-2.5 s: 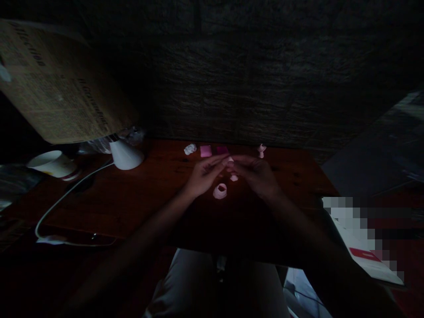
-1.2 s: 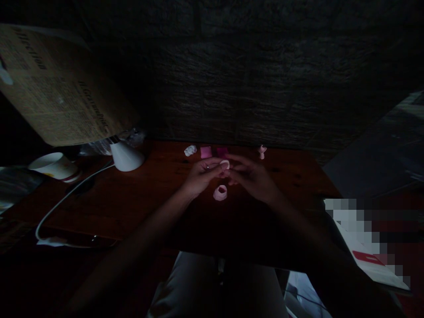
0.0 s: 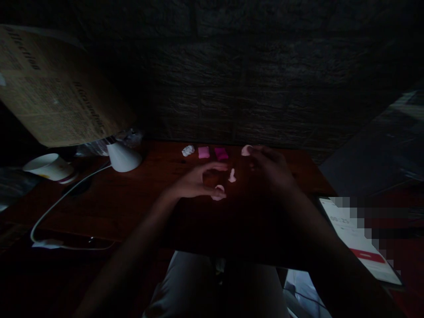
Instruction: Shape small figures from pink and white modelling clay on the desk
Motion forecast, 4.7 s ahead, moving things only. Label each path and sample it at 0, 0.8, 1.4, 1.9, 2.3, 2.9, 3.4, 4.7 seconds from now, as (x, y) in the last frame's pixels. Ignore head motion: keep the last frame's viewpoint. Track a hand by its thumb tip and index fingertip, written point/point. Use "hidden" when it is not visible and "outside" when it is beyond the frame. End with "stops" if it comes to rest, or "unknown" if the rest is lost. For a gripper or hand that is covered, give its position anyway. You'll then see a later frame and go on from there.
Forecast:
hollow pink clay cone: (219, 193) (234, 163) (233, 166) (234, 164) (224, 161) (222, 158) (224, 158) (224, 162)
left hand: (224, 196)/(229, 171) (236, 171)/(234, 157) (234, 173)/(233, 161) (235, 171)/(234, 160) (223, 155)/(224, 155) (218, 155)/(223, 159) (220, 157)/(223, 158) (222, 156)/(224, 160)
right hand: (244, 149)/(244, 153) (245, 152)/(246, 156) (243, 155)/(243, 156) (243, 152)/(243, 153) (243, 153)/(246, 154) (240, 159)/(240, 154) (242, 156)/(239, 151) (239, 158)/(240, 150)

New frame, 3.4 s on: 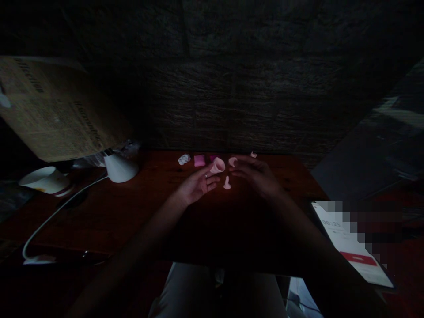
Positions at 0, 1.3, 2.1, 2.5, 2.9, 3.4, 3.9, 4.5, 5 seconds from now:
hollow pink clay cone: (217, 166) (218, 170) (217, 170) (217, 172) (219, 174) (219, 174) (220, 176) stops
small curved pink clay piece: (233, 162) (233, 164) (228, 167) (222, 171) (221, 173) (220, 173) (222, 176) hidden hidden
left hand: (213, 165)/(216, 166) (216, 164)/(218, 168) (215, 164)/(218, 169) (216, 165)/(222, 170) (219, 166)/(222, 171) (218, 167)/(220, 172) (221, 167)/(222, 173) (222, 168)/(224, 174) (223, 170)/(223, 175)
right hand: (233, 164)/(231, 159) (231, 167)/(232, 159) (229, 169)/(227, 163) (223, 174)/(222, 169) (226, 171)/(222, 172) (223, 174)/(221, 171) (221, 176)/(222, 174) (221, 177)/(222, 175) (225, 174)/(224, 175)

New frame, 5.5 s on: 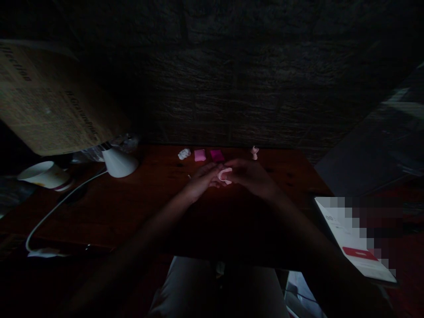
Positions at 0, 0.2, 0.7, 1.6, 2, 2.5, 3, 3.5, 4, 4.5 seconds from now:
hollow pink clay cone: (225, 175) (225, 176) (230, 172) (227, 168) (227, 168) (226, 169) (228, 172) (227, 170) (227, 174) (224, 166)
left hand: (225, 164)/(226, 169) (227, 166)/(226, 171) (228, 169)/(225, 169) (224, 167)/(227, 161) (223, 167)/(226, 161) (224, 166)/(226, 162) (228, 170)/(231, 165) (225, 168)/(228, 164) (228, 172)/(230, 166) (227, 174)/(224, 159)
right hand: (222, 175)/(222, 170) (222, 177)/(221, 171) (224, 173)/(224, 170) (225, 164)/(223, 163) (225, 165)/(223, 163) (224, 168)/(221, 164) (224, 174)/(223, 168) (225, 173)/(222, 167) (223, 175)/(221, 168) (230, 162)/(227, 158)

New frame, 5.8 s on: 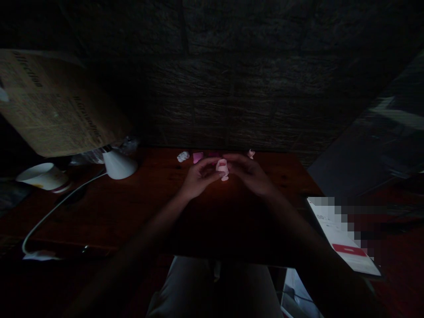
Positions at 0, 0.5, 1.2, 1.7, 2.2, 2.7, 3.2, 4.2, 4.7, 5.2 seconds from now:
hollow pink clay cone: (222, 166) (218, 167) (218, 168) (217, 169) (218, 169) (219, 169) (219, 168) (213, 158) (214, 160) (224, 170)
left hand: (225, 175)/(222, 161) (224, 173)/(221, 163) (223, 174)/(223, 165) (223, 174)/(223, 165) (225, 175)/(222, 165) (226, 176)/(223, 163) (226, 176)/(223, 164) (218, 164)/(214, 156) (216, 164)/(214, 158) (225, 178)/(224, 167)
right hand: (227, 166)/(223, 159) (224, 172)/(220, 169) (222, 173)/(219, 171) (222, 170)/(219, 171) (223, 175)/(220, 170) (226, 172)/(222, 171) (228, 169)/(225, 171) (221, 172)/(223, 169) (223, 179)/(219, 177) (222, 183)/(220, 182)

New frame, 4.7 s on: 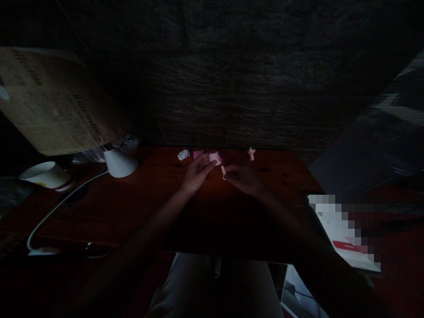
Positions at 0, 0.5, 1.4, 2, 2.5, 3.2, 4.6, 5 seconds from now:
hollow pink clay cone: (215, 158) (224, 168) stops
left hand: (216, 162)/(214, 156) (225, 176)/(225, 165) (224, 177)/(224, 166) (224, 176)/(222, 166) (224, 176)/(222, 166) (224, 177)/(223, 168) stops
right hand: (224, 177)/(220, 175) (222, 181)/(220, 180) (224, 181)/(223, 179) (225, 179)/(222, 170) (225, 176)/(220, 166) (223, 173)/(219, 169) stops

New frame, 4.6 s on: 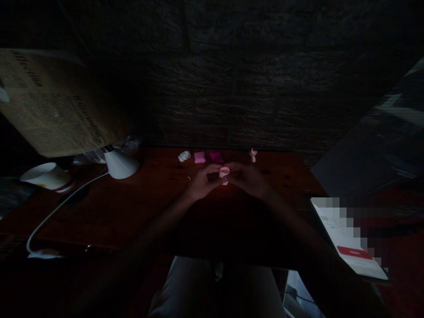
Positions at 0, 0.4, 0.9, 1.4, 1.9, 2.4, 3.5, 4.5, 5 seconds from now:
hollow pink clay cone: (224, 172) (224, 173) (224, 172) (224, 173) (224, 172) (222, 170) (218, 164) stops
pink clay stem with flared base: (225, 182) (225, 182) (225, 182) (225, 182) (225, 182) (225, 182) (223, 168) stops
left hand: (226, 180)/(225, 170) (226, 180)/(225, 171) (226, 180)/(225, 172) (226, 180)/(226, 172) (226, 180)/(225, 170) (224, 176)/(223, 169) (217, 163)/(216, 162) (212, 159)/(215, 160) (213, 159)/(216, 159)
right hand: (224, 177)/(221, 172) (224, 177)/(221, 173) (223, 177)/(221, 174) (224, 178)/(221, 174) (223, 178)/(220, 172) (231, 167)/(224, 169) (221, 173)/(218, 172) stops

